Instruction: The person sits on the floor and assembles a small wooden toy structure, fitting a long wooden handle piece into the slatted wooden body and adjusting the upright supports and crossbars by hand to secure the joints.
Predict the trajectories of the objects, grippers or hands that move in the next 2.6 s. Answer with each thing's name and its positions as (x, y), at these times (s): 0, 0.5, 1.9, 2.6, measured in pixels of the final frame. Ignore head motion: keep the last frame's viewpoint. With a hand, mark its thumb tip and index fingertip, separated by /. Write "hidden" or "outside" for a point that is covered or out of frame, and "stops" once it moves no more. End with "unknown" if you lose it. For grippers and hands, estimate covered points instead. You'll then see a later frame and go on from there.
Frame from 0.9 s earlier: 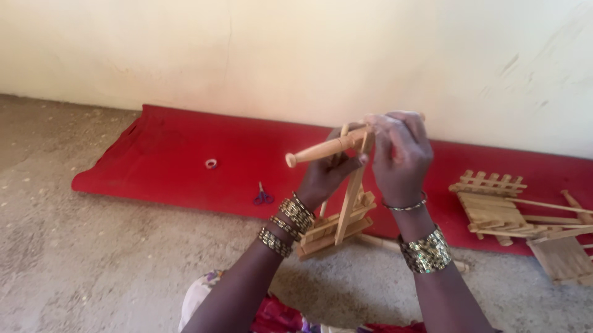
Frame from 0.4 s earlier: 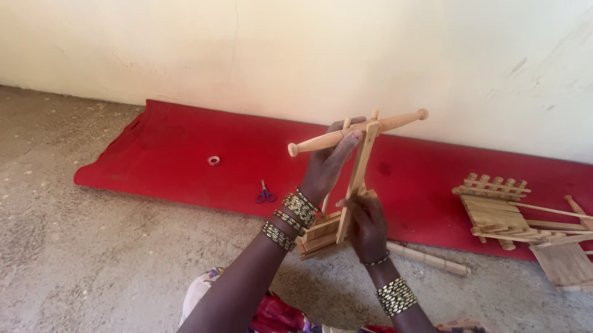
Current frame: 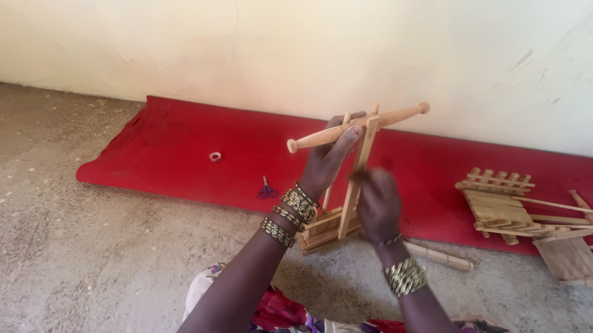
left hand: (354, 132)/(361, 118) (355, 132)/(341, 95) (345, 149)/(352, 143) (340, 142)/(343, 134)
right hand: (362, 182)/(354, 175) (377, 178)/(375, 174) (374, 144)/(373, 141) (320, 210)/(321, 203)

